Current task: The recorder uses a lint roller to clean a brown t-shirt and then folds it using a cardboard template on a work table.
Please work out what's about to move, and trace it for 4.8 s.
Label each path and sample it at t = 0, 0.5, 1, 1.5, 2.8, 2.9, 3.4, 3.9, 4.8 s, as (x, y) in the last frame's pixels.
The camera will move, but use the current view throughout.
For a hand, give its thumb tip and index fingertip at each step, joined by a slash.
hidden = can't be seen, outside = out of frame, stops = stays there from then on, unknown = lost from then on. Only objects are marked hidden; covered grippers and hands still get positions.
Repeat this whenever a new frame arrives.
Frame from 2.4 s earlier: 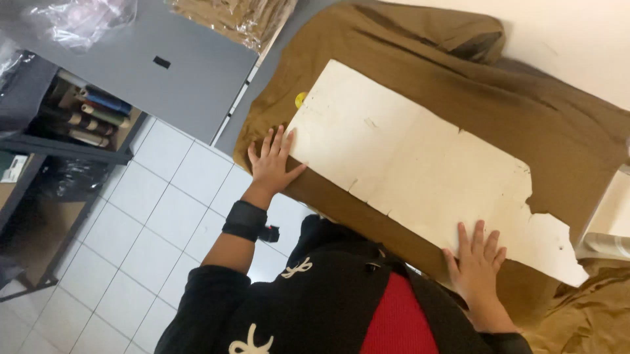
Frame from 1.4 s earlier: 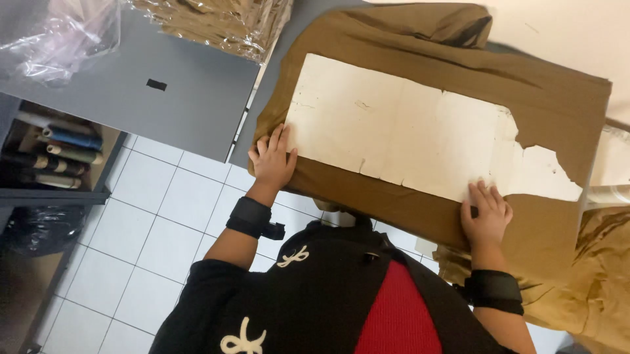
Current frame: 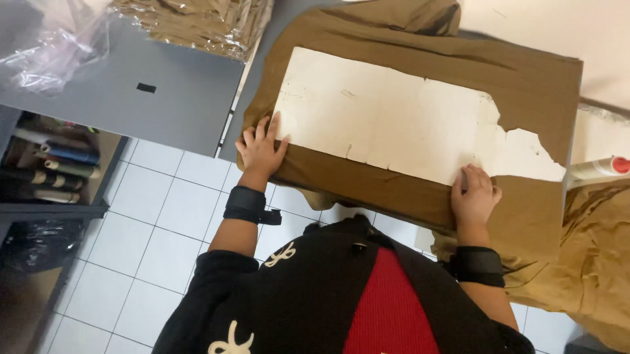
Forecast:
brown long-sleeved t-shirt: (423, 69) (423, 69) (417, 214) (446, 219) (411, 125) (409, 120) (406, 127) (444, 100) (413, 104)
white cardboard folding template: (404, 123) (409, 120) (411, 90) stops
left hand: (287, 138)/(275, 113) (290, 139)/(278, 116) (278, 192)/(247, 184) (311, 221)/(305, 213) (284, 61)/(284, 48) (295, 120)/(297, 102) (270, 139)/(267, 133) (469, 149)/(478, 134) (330, 167)/(328, 141)
right hand: (460, 174)/(464, 169) (462, 170)/(465, 166) (523, 261)/(540, 255) (538, 261)/(560, 253) (515, 166)/(518, 157) (491, 189)/(504, 172) (480, 202)/(502, 184) (478, 190)/(500, 174) (484, 196)/(485, 180)

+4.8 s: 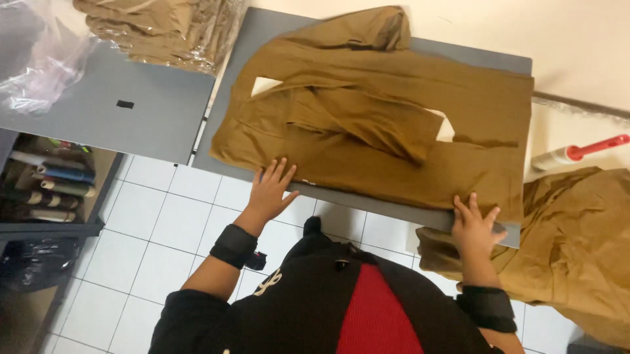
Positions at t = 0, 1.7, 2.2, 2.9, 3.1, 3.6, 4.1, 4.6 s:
brown long-sleeved t-shirt: (374, 123) hidden (389, 130) (404, 122) (403, 129) (407, 123) (427, 151) (425, 152)
left hand: (297, 190)/(293, 164) (281, 155)/(273, 131) (282, 154)/(271, 133) (283, 152)/(278, 138) (284, 154)/(279, 133) (284, 152)/(278, 132) (346, 84)/(348, 81) (459, 62)/(453, 65)

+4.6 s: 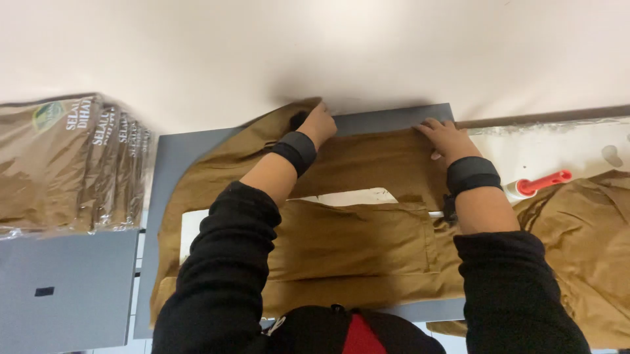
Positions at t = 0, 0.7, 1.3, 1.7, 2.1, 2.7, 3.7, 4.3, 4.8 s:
brown long-sleeved t-shirt: (325, 226) (308, 214) (292, 250) (286, 264) (257, 297) (257, 285) (310, 247) (318, 245) (318, 241)
left hand: (325, 129)/(323, 132) (151, 83)/(138, 77) outside outside outside (188, 285)/(190, 284) (215, 299)/(193, 268) (215, 286)/(195, 259) (216, 281)/(196, 254)
right hand: (442, 155)/(416, 124) (429, 138)/(420, 123) (445, 249)/(439, 240) (403, 272)/(403, 257) outside outside (458, 245)/(479, 248) (471, 242)/(491, 230) (404, 268)/(425, 239)

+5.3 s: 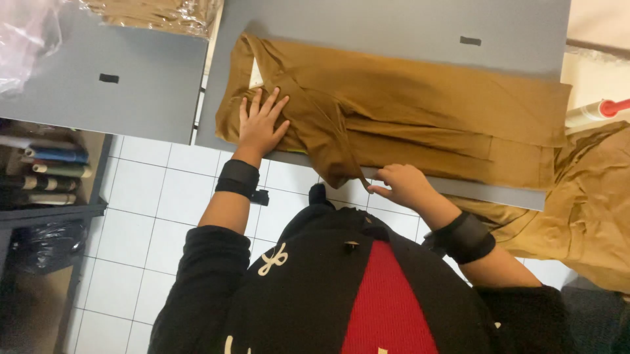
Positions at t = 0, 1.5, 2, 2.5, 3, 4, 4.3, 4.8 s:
brown long-sleeved t-shirt: (389, 113) (395, 104) (397, 108) (413, 117) (414, 113) (422, 104) (435, 94) (467, 101)
left hand: (288, 123)/(286, 98) (292, 118)/(288, 94) (295, 118)/(291, 92) (307, 126)/(316, 105) (317, 132)/(328, 113) (339, 85)/(344, 63) (321, 87)/(326, 70) (320, 69)/(316, 73)
right hand: (372, 189)/(381, 180) (369, 246)/(368, 233) (455, 280)/(457, 275) (605, 298)/(608, 297) (597, 294)/(614, 283) (551, 129)/(586, 112) (559, 122)/(572, 123) outside

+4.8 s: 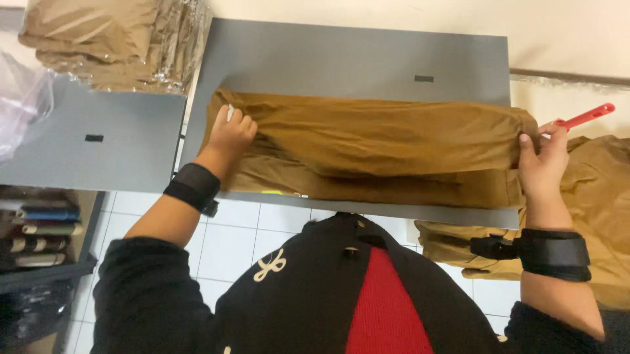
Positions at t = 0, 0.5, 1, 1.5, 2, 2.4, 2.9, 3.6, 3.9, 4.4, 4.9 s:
brown long-sleeved t-shirt: (369, 148) (336, 174) (336, 174) (336, 174) (336, 174) (336, 174) (336, 174) (336, 174) (336, 174) (336, 174) (336, 169)
red-handled lint roller: (561, 126) (561, 126) (561, 126) (561, 126) (557, 181) (482, 207) (420, 204) (454, 202) (459, 199) (216, 192) (183, 222)
left hand: (250, 126)/(247, 129) (269, 155)/(257, 128) (271, 176)/(251, 146) (260, 194)/(237, 164) (249, 191)/(227, 160) (241, 217)/(226, 186) (249, 228)/(251, 199) (200, 234)/(198, 224) (200, 232)/(201, 217) (185, 213)/(187, 210) (154, 209)/(155, 204)
right hand: (521, 139)/(535, 134) (487, 171)/(491, 147) (500, 185)/(510, 164) (564, 148)/(551, 114) (568, 195)/(587, 192) (481, 233)/(499, 221) (428, 231)/(431, 222) (454, 228)/(466, 220) (460, 224)/(477, 220) (249, 229)/(258, 192) (227, 211)/(224, 205)

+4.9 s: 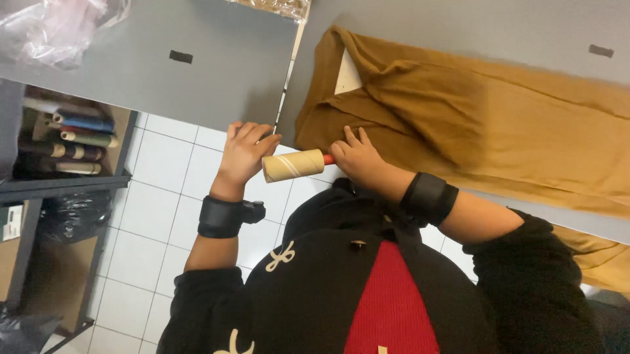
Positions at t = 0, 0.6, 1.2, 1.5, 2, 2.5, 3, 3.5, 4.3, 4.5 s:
brown long-sleeved t-shirt: (472, 128) (493, 128) (585, 146) (563, 148) (608, 135) (475, 130) stops
white cardboard folding template: (348, 77) (345, 80) hidden hidden hidden (356, 94) stops
red-handled lint roller: (305, 163) (332, 140) outside outside outside (504, 136) (499, 151) (586, 186) outside outside
left hand: (275, 145)/(278, 139) (273, 116)/(267, 97) (289, 128)/(283, 108) (290, 133)/(280, 114) (291, 132)/(283, 112) (287, 130)/(282, 116) (323, 169)/(328, 152) (334, 164)/(333, 144) (345, 157)/(346, 138) (345, 162)/(344, 141)
right hand: (339, 157)/(337, 149) (348, 152)/(351, 136) outside (623, 215)/outside outside (473, 173)/(482, 160) (492, 184)/(502, 180) (562, 214)/(573, 211) outside outside

